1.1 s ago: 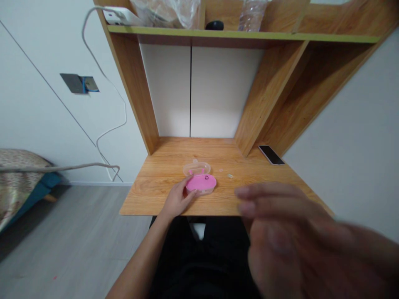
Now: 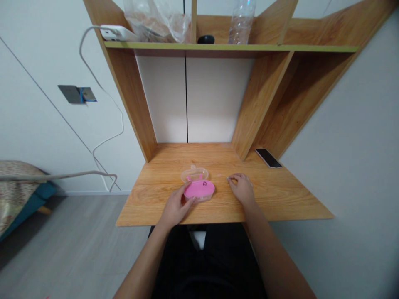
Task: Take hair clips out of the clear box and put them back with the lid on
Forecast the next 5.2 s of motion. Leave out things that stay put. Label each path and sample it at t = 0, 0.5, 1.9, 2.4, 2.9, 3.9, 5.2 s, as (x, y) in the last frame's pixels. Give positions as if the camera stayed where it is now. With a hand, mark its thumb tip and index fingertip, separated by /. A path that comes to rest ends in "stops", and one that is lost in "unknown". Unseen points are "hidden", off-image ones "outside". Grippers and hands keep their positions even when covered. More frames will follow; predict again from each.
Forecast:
clear oval box with hinged lid: (198, 188) (199, 186) (205, 158) (203, 158) (203, 158) (207, 160) (207, 160)
pink oval tray insert: (199, 189) (200, 188) (206, 161) (204, 160) (204, 160) (206, 164) (207, 162)
small dark ring clip: (205, 184) (205, 183) (211, 157) (208, 156) (208, 156) hidden (212, 158)
small silver ring clip: hidden (223, 173) (214, 158) (211, 158) (211, 158) hidden (215, 160)
small silver ring clip: hidden hidden (220, 174) (220, 174) (219, 169) hidden (205, 161)
left hand: (194, 198)/(191, 183) (194, 198)/(191, 183) (203, 167)/(200, 156) (201, 164)/(197, 156) (200, 164)/(197, 156) (205, 170)/(203, 158) (203, 167)/(201, 158)
right hand: (230, 179)/(230, 179) (225, 173)/(224, 173) (216, 160)/(214, 160) (221, 167)/(221, 168) (220, 169)/(220, 171) (212, 161)/(208, 161) (225, 162)/(224, 164)

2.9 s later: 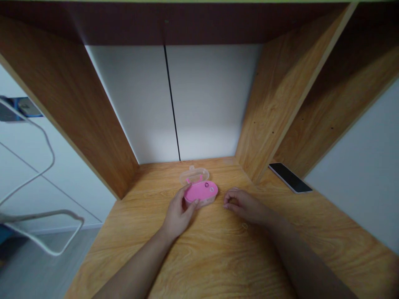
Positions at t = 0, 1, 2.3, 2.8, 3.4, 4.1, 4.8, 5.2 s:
pink oval tray insert: (201, 192) (205, 200) (206, 196) stops
small dark ring clip: (207, 185) hidden (212, 189) (209, 187) (210, 187) (214, 191) stops
small silver ring clip: (212, 189) hidden (217, 194) (214, 193) (214, 193) hidden hidden (218, 196)
small silver ring clip: (226, 206) hidden (202, 197) (200, 196) (200, 195) (204, 199) stops
small silver ring clip: (245, 226) (245, 226) (245, 226) (245, 226) (241, 225) (211, 197) stops
left hand: (196, 200)/(191, 185) (204, 211)/(200, 190) (200, 206)/(196, 188) (197, 203)/(194, 188) (198, 202)/(194, 187) (202, 208)/(199, 190) (199, 205)/(190, 182) (198, 203)/(181, 179)
right hand: (226, 205)/(226, 207) (213, 196)/(208, 195) (233, 193)/(231, 195) (243, 214)/(242, 216) (244, 224)/(243, 224) (213, 195)/(212, 195) (214, 198)/(218, 173) (214, 210)/(222, 170)

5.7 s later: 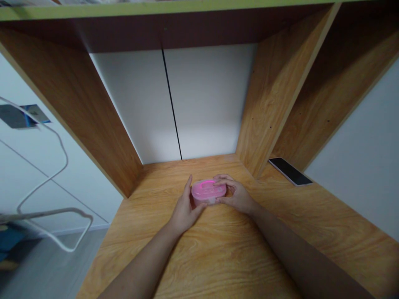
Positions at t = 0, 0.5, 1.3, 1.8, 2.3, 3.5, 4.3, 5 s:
clear oval box with hinged lid: (209, 191) (209, 191) (208, 192) (207, 192) (207, 191) (207, 191) (207, 188) (227, 179)
pink oval tray insert: (209, 191) (209, 191) (208, 192) (207, 191) (206, 190) (207, 190) (207, 187) (227, 176)
left hand: (206, 203)/(191, 177) (205, 202)/(201, 184) (204, 202)/(200, 184) (202, 202)/(199, 183) (201, 201)/(198, 183) (203, 200)/(198, 183) (201, 198)/(191, 178) (198, 196)/(195, 183)
right hand: (216, 202)/(215, 186) (214, 203)/(215, 187) (210, 202)/(213, 185) (208, 202)/(212, 183) (206, 201)/(213, 184) (207, 201)/(206, 179) (213, 197)/(209, 178) unknown

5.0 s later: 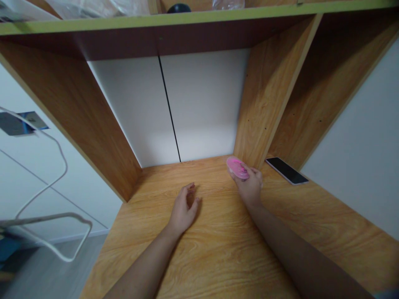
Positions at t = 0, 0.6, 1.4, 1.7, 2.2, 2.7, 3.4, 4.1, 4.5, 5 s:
clear oval box with hinged lid: (225, 180) (241, 171) stops
pink oval tray insert: (225, 177) (241, 169) stops
left hand: (197, 198)/(194, 185) (199, 200)/(201, 192) (202, 206)/(206, 203) stops

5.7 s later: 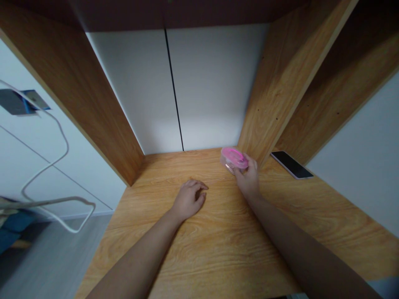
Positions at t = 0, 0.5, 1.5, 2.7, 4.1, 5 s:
clear oval box with hinged lid: (234, 160) (211, 174) (207, 182) stops
pink oval tray insert: (234, 158) (211, 172) (207, 180) (203, 176) (204, 180) (204, 181)
left hand: (204, 194)/(209, 191) (205, 190)/(190, 167) (205, 191)/(196, 172) (208, 194)/(202, 174) (207, 196)/(203, 178) (207, 196)/(192, 167)
right hand: (234, 166)/(242, 154) (218, 182)/(218, 164) (215, 188)/(211, 169) (212, 182)/(215, 167) (210, 187)/(218, 180) (219, 176)/(221, 171)

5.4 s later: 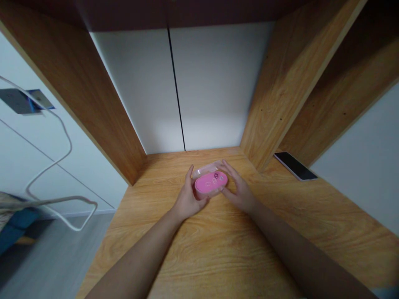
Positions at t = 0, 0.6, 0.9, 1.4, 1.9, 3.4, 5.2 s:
clear oval box with hinged lid: (210, 181) (210, 180) (210, 181) (210, 182) (209, 182) (203, 177) (203, 177)
pink oval tray insert: (211, 182) (210, 182) (211, 184) (211, 185) (212, 185) (231, 170) hidden
small dark ring clip: (216, 175) (217, 177) (218, 179) (219, 180) hidden (238, 171) (231, 179)
left hand: (209, 198)/(191, 166) (208, 197)/(188, 166) (212, 198)/(200, 170) (212, 198)/(203, 175) (213, 198)/(204, 175) (205, 191)/(195, 172) (206, 191)/(196, 172)
right hand: (219, 187)/(224, 160) (211, 193)/(213, 167) (211, 195)/(211, 172) (212, 195)/(210, 175) (213, 195)/(210, 175) (240, 170)/(240, 158) unknown

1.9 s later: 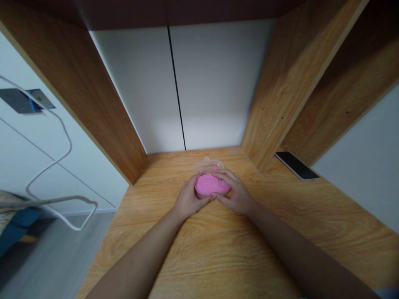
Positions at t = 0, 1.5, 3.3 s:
pink oval tray insert: (213, 184) (232, 169) hidden
small dark ring clip: hidden (239, 171) (231, 178)
left hand: (214, 197)/(204, 174) (206, 191)/(196, 171) (206, 190)/(196, 171)
right hand: (213, 194)/(211, 174) (241, 170)/(241, 158) unknown

